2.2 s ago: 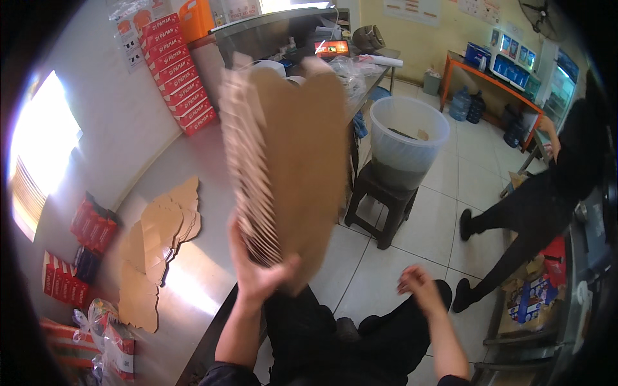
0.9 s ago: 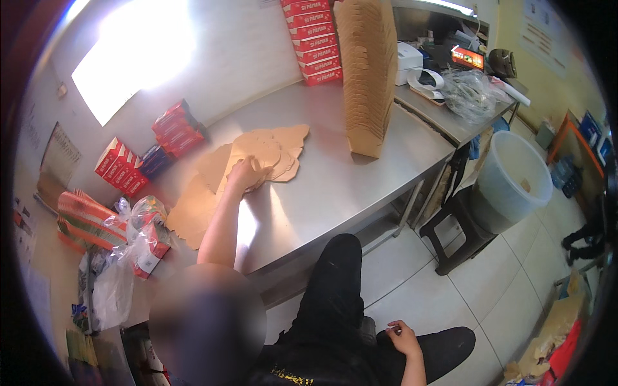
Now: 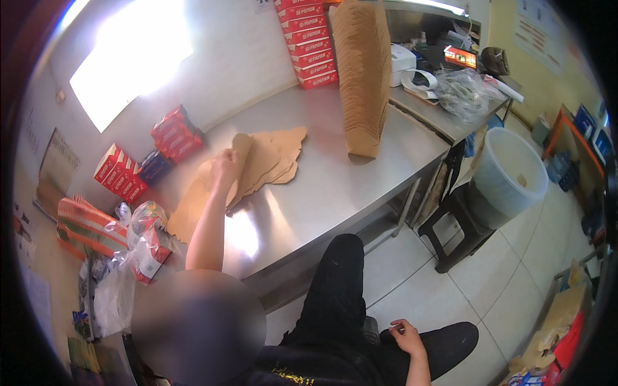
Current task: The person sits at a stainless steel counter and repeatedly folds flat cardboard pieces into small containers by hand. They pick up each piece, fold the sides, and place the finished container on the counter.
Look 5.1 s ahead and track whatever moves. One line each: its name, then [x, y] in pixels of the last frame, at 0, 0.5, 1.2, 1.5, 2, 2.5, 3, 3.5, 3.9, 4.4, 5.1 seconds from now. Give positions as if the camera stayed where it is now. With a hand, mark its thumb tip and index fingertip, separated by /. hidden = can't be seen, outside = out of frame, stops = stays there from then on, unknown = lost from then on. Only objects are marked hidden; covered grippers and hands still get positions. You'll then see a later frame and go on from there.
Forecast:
brown die-cut cardboard piece: [235, 166] [414, 265] [411, 304] [408, 325] [428, 319] [420, 292] [419, 313] [407, 301] [413, 307] [412, 301] [404, 291]
left hand: [234, 150]/[230, 151] [378, 321]/[381, 318] [396, 288]/[406, 285] [408, 297]/[428, 292] [419, 289]/[420, 278] [402, 268]/[397, 252] [408, 292]/[409, 284] [408, 298]/[413, 280] [401, 285]/[400, 285] [406, 300]/[410, 288] [385, 274]/[386, 272]
right hand: [390, 329]/[393, 324] [458, 319]/[429, 295] [445, 301]/[476, 286] [437, 297]/[448, 291] [433, 296]/[439, 286] [427, 310]/[429, 311] [424, 300]/[444, 293] [417, 312]/[421, 308] [420, 305]/[429, 305] [415, 307]/[420, 303] [417, 310]/[421, 306]

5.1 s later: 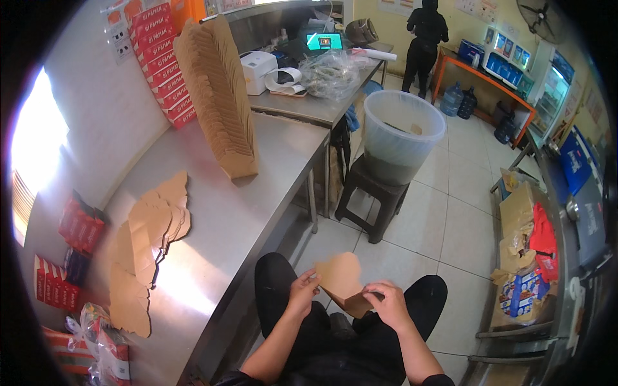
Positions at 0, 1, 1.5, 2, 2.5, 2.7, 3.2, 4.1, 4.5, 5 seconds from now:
brown die-cut cardboard piece: [344, 282] [341, 280] [347, 297] [347, 297] [345, 299] [344, 300] [345, 305] [343, 283] [340, 275] [324, 288]
left hand: [319, 274]/[319, 272] [320, 266]/[334, 268] [346, 288]/[351, 287] [344, 285]/[352, 285] [345, 288]/[353, 288] [343, 289]/[351, 287] [343, 292]/[353, 290] [338, 285]/[345, 285] [334, 283]/[346, 279] [330, 297]/[337, 287]
right hand: [367, 292]/[368, 287] [355, 296]/[358, 292] [363, 285]/[371, 284] [358, 285]/[368, 277] [361, 283]/[368, 279] [360, 284]/[364, 282] [361, 293]/[365, 287] [354, 294]/[359, 295] [358, 293]/[367, 283] [342, 307]/[352, 284]

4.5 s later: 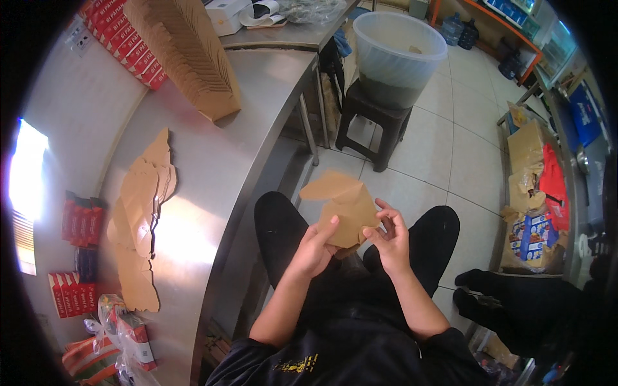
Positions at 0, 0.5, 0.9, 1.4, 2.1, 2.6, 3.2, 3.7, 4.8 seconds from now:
brown die-cut cardboard piece: [343, 209] [327, 225] [354, 243] [337, 215] [335, 212] [332, 212] [339, 220] [337, 220] [340, 236]
left hand: [337, 219]/[350, 213] [334, 235]/[341, 222] [359, 277]/[366, 261] [327, 214]/[343, 219] [320, 212]/[342, 206] [335, 220]/[344, 212] [334, 225]/[347, 215] [325, 220]/[337, 212] [336, 226]/[344, 219]
right hand: [365, 229]/[374, 216] [348, 246]/[358, 218] [360, 222]/[357, 211] [351, 239]/[356, 234] [358, 227]/[370, 217] [357, 225]/[360, 226] [359, 229]/[360, 202] [354, 227]/[362, 203] [345, 224]/[353, 217]

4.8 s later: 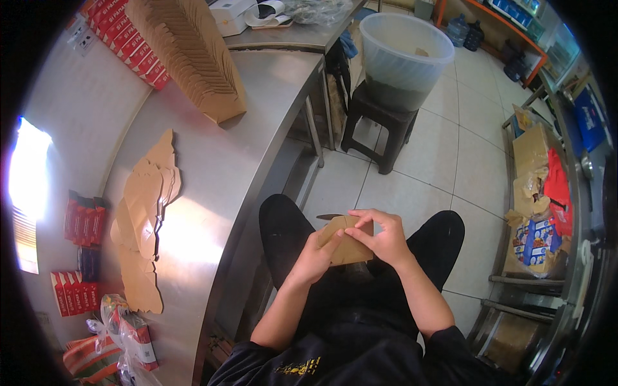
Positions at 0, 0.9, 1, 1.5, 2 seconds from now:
left hand: [341, 231]/[350, 224] [345, 234]/[351, 230] [344, 235]/[351, 230] [348, 245]/[352, 231] [341, 244]/[342, 230]
right hand: [351, 230]/[359, 222] [355, 219]/[361, 213] [354, 221]/[361, 215] [359, 232]/[364, 229] [356, 255]/[357, 230]

